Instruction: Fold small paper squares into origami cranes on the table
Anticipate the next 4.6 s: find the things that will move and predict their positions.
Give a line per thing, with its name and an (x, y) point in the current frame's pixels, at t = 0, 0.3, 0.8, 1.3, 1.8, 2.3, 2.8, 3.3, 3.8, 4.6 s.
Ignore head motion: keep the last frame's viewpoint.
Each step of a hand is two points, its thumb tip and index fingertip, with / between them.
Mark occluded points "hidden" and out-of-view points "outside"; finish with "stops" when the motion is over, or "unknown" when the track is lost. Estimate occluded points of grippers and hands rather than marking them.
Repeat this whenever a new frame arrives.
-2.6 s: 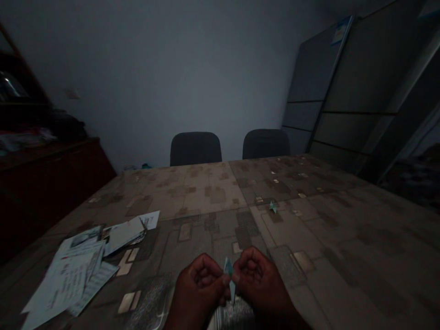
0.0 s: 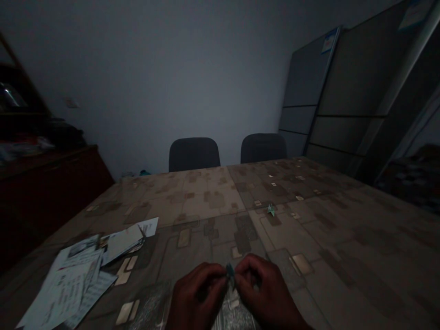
light blue origami crane: (230, 274) (226, 272) (227, 284) (231, 280) (231, 285) (231, 284) (232, 285) (231, 284) (230, 286) (232, 281)
left hand: (227, 279)/(228, 280) (230, 277)/(223, 271) (227, 271)/(225, 274) (230, 279)/(220, 264) (232, 283)/(223, 274) (230, 281)/(226, 269) (230, 280)/(226, 274) (232, 284)/(230, 287) (232, 278)/(228, 282) (228, 275)/(228, 276)
right hand: (237, 278)/(238, 284) (234, 283)/(230, 288) (240, 287)/(226, 285) (241, 286)/(234, 276) (242, 287)/(236, 283) (242, 285)/(236, 283) (242, 286)/(239, 283) (242, 286)/(240, 288) (243, 291)/(228, 294) (242, 281)/(238, 282)

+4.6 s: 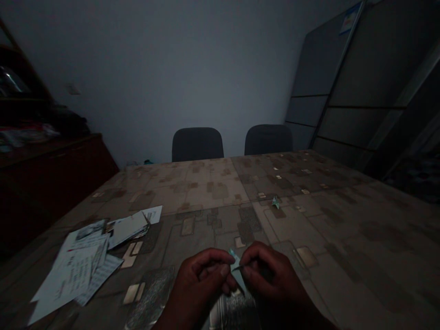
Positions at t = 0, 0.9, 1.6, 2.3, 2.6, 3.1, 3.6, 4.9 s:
left hand: (232, 264)/(232, 265) (235, 271)/(229, 269) (233, 269)/(225, 258) (232, 266)/(233, 263) (234, 267)/(234, 262) (233, 267)/(225, 254) (234, 271)/(228, 257) (231, 275)/(226, 262)
right hand: (246, 270)/(242, 271) (252, 271)/(242, 280) (236, 275)/(241, 275) (241, 265)/(240, 270) (242, 260)/(240, 273) (238, 275)/(234, 270) (247, 274)/(240, 279) (240, 262)/(236, 257)

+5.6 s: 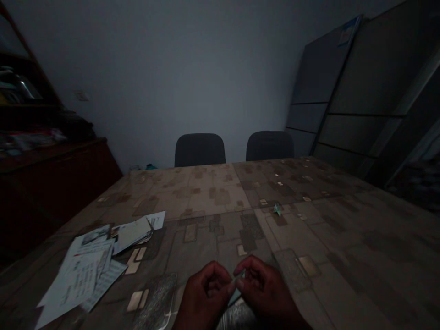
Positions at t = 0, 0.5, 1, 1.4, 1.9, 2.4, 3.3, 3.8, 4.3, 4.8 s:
light blue origami crane: (236, 287) (306, 204) (317, 200) stops
beige paper square with printed back: (133, 232) (133, 232) (133, 232) (133, 232) (139, 229) (132, 227) (190, 270) (238, 305) (243, 307) (245, 301)
left hand: (237, 280)/(227, 288) (174, 260)/(184, 246) (101, 298)/(110, 270) (98, 309)/(113, 283) (136, 245)/(142, 233) (127, 235)/(135, 230) (184, 268)/(191, 266) unknown
right hand: (236, 283)/(236, 278) (314, 199)/(308, 198) (265, 231)/(259, 230) (231, 263)/(223, 269) (228, 269)/(218, 276) (227, 267)/(218, 274) (228, 275)/(220, 254) (254, 320)/outside (262, 300)/(262, 313) (264, 309)/(258, 300)

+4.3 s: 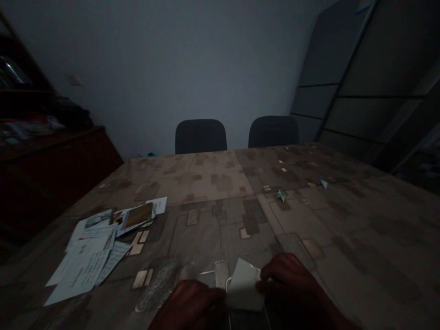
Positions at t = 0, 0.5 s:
left hand: (217, 307)/(223, 297) (223, 297)/(230, 294)
right hand: (265, 279)/(264, 290) (266, 287)/(261, 279)

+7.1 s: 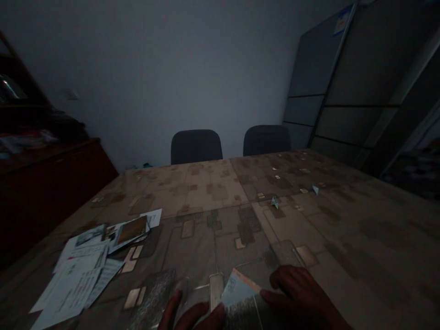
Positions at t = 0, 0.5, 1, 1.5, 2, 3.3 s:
beige paper square with printed back: (239, 289) (240, 293) (237, 291) (236, 297) (243, 301) (229, 313)
right hand: (270, 292)/(267, 293) (310, 219)/(304, 212) (318, 195)/(318, 196) (256, 271)/(244, 274) (248, 287)/(240, 290) (246, 319)/(247, 322)

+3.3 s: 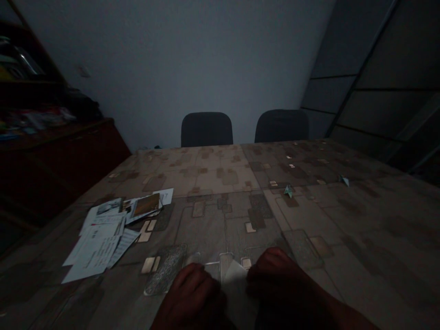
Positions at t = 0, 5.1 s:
beige paper square with printed back: (237, 289) (248, 270)
left hand: (222, 300)/(218, 311) (232, 294)/(238, 266)
right hand: (253, 297)/(254, 299) (269, 269)/(269, 268)

